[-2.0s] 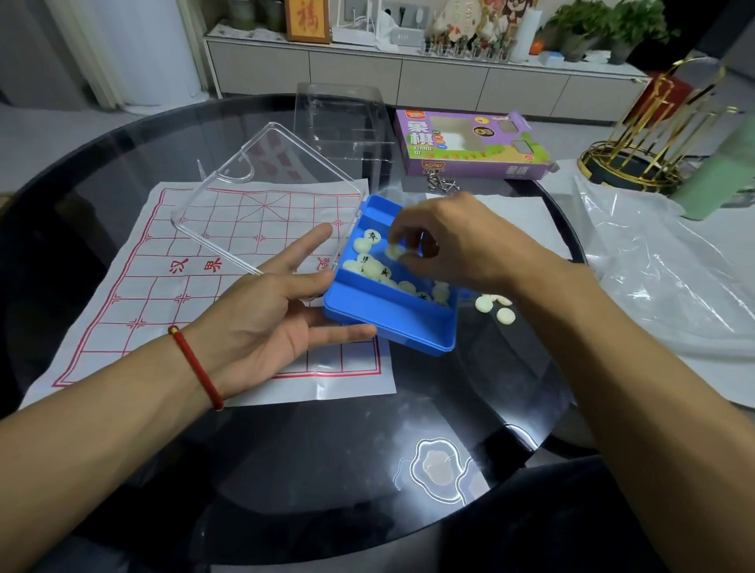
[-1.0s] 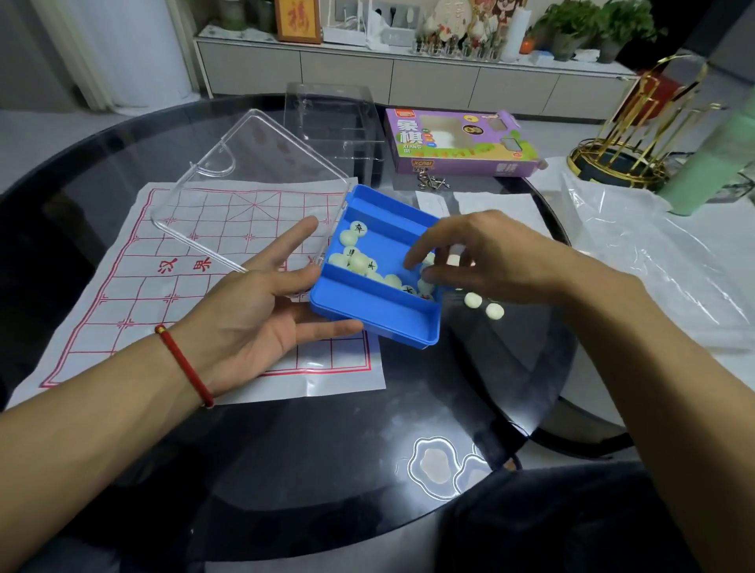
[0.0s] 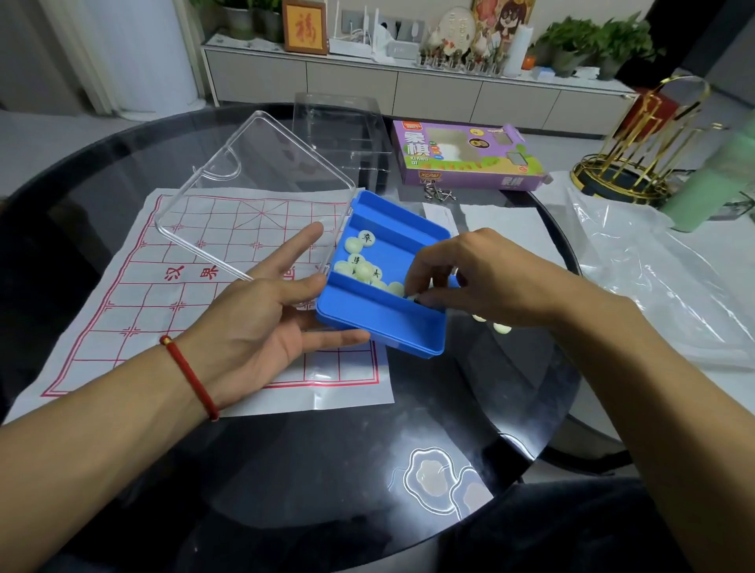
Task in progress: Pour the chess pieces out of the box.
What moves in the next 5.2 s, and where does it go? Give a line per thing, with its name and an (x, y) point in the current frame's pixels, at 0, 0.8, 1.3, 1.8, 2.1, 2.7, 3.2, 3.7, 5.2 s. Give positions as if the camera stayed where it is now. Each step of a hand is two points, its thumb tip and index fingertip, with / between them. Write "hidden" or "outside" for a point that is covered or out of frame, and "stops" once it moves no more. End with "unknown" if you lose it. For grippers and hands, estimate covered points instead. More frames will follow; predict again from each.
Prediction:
blue plastic box with clear hinged lid: (386, 273) (388, 275) (388, 275) (390, 280) (389, 281) (385, 270) (363, 257) (366, 258) (381, 268)
pale round chess piece: (414, 297) (432, 301) (430, 305) (437, 308) (437, 310) (433, 286) (452, 317) stops
left hand: (331, 278)/(333, 224) (332, 279)/(338, 229) (331, 278)/(338, 228) (336, 280)/(343, 227) (334, 280)/(342, 229) (328, 275)/(335, 225) (308, 268)/(303, 220) (309, 267)/(306, 219) (328, 276)/(327, 224)
right hand: (423, 296)/(411, 292) (436, 304)/(424, 302) (432, 304)/(421, 304) (436, 312)/(432, 309) (434, 311)/(425, 312) (435, 282)/(426, 275) (451, 310)/(442, 305) (464, 310)/(462, 298) (404, 276)/(404, 270)

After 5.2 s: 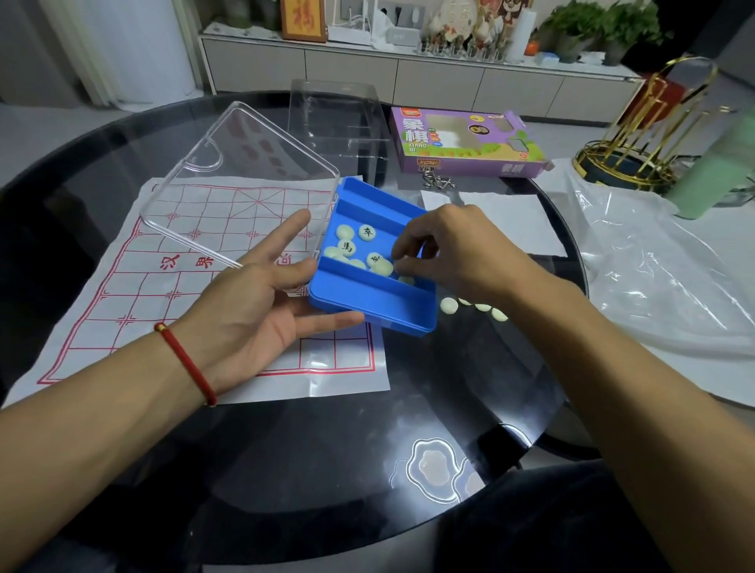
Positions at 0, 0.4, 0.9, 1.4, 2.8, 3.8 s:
blue plastic box with clear hinged lid: (376, 255) (376, 253) (376, 256) (374, 259) (385, 262) (329, 243)
pale round chess piece: hidden (406, 259) (403, 255) (402, 260) (525, 328) hidden
left hand: (322, 263)/(321, 210) (322, 263)/(322, 208) (324, 264)/(323, 210) (323, 266)/(323, 214) (324, 271)/(328, 219) (269, 268)/(245, 222)
right hand: (400, 264)/(400, 257) (401, 258)/(404, 241) (396, 258)/(394, 242) (398, 264)/(392, 256) (525, 332)/(517, 316) (465, 254)/(444, 251)

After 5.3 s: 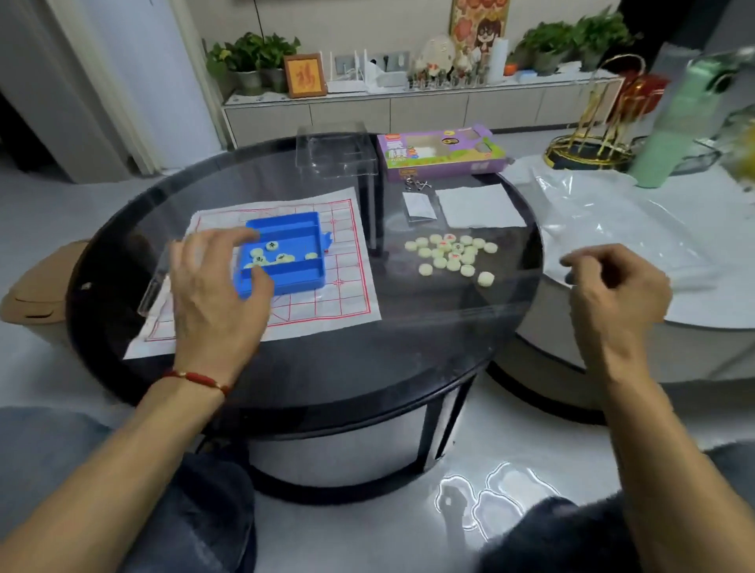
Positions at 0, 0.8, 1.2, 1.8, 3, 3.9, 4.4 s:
pale round chess piece: hidden (438, 319) (438, 319) hidden (547, 287) (480, 275) (490, 268)
left hand: (253, 268)/(250, 236) (472, 371)/(461, 348) (451, 366)/(439, 344) (449, 371)/(438, 346) (498, 370)/(527, 346) (299, 282)/(318, 259) (261, 277)/(264, 252)
right hand: (583, 258)/(561, 257) (470, 364)/(463, 354) (443, 332)/(435, 328) (439, 366)/(438, 365) (552, 288)/(549, 285) (482, 274)/(481, 272) (464, 249)/(463, 245)

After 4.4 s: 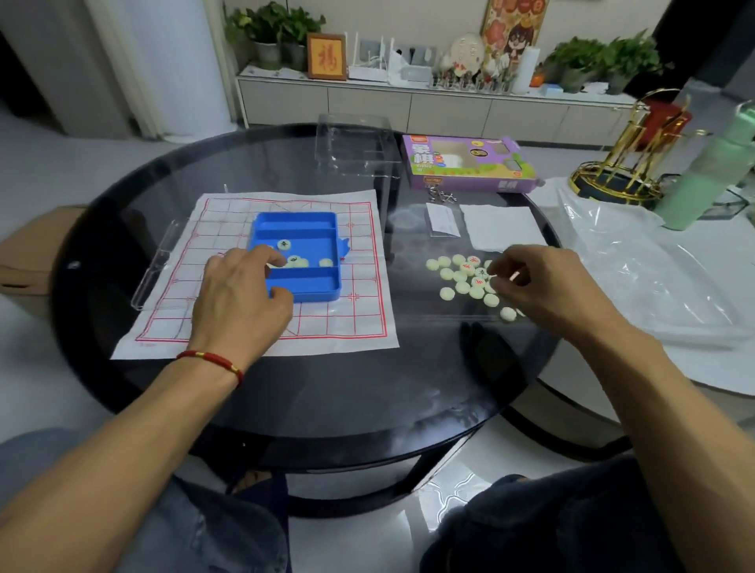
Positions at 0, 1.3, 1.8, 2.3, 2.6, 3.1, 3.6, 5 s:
blue plastic box with clear hinged lid: (295, 255) (339, 210) (352, 212) (335, 207) (360, 218) (385, 249) (381, 259) (345, 244)
white chessboard sheet with red grid: (271, 262) (271, 262) (300, 267) (260, 259) stops
left hand: (271, 286)/(277, 257) (286, 235)/(288, 274) (302, 320)/(295, 286) (307, 267)/(269, 227) (290, 222)/(293, 218) (324, 268)/(314, 237) (319, 271)/(313, 238) (288, 263)/(272, 231)
right hand: (494, 280)/(492, 276) (384, 230)/(389, 248) (398, 237)/(400, 254) (390, 238)/(392, 252) (416, 252)/(416, 264) (380, 245)/(386, 234) (371, 267)/(374, 266) (415, 232)/(408, 233)

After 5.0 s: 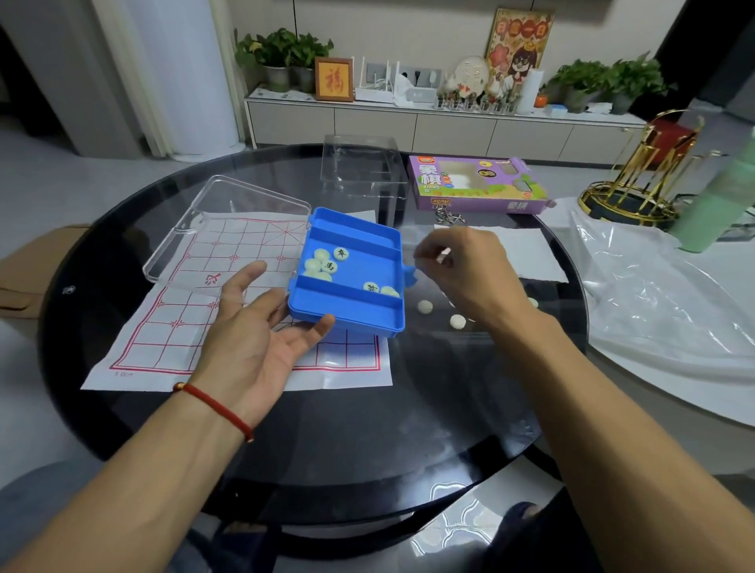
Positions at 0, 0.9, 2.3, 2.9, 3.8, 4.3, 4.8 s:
blue plastic box with clear hinged lid: (350, 271) (366, 284) (334, 273) (347, 279) (361, 298) (363, 299) (352, 287)
pale round chess piece: (389, 292) (401, 307) hidden hidden hidden hidden hidden
pale round chess piece with black character: (341, 253) (366, 265) (327, 259) (344, 263) (361, 280) (394, 261) (437, 267)
pale round chess piece: hidden hidden hidden hidden hidden (399, 307) (395, 290)
left hand: (290, 291)/(274, 256) (298, 298)/(295, 263) (266, 296)/(259, 264) (280, 302)/(275, 265) (297, 307)/(293, 273) (299, 307)/(294, 275) (285, 300)/(277, 267)
right hand: (423, 257)/(416, 258) (406, 317)/(399, 302) (431, 277)/(426, 276) (384, 286)/(380, 274) (364, 276)/(366, 273) (398, 264)/(400, 261) (449, 270)/(437, 267)

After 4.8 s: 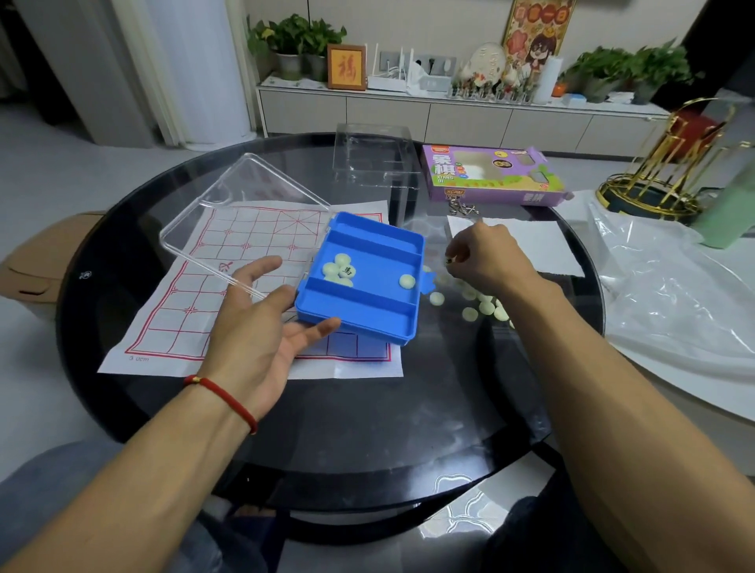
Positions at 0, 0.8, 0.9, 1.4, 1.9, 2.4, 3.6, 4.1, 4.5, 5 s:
blue plastic box with clear hinged lid: (363, 278) (349, 288) (351, 295) stops
pale round chess piece: (407, 281) (386, 287) (387, 290) hidden hidden hidden hidden hidden hidden hidden
pale round chess piece: hidden hidden hidden hidden hidden hidden (372, 298) (384, 263) (394, 236) (406, 244)
left hand: (297, 288)/(289, 255) (272, 290)/(263, 278) (236, 282)/(217, 277) (234, 301)/(212, 265) (320, 288)/(322, 277) (321, 289)/(324, 305) (323, 282)/(328, 264) (311, 287)/(321, 258) (307, 293)/(319, 260) (310, 294)/(317, 261)
right hand: (461, 262)/(449, 258) (383, 286)/(402, 260) (387, 290)/(402, 263) (386, 287)/(387, 277) (344, 295)/(324, 285) (352, 298)/(351, 294) (407, 252)/(405, 250) (340, 283)/(328, 268) (393, 235)/(394, 232) (432, 252)/(427, 239)

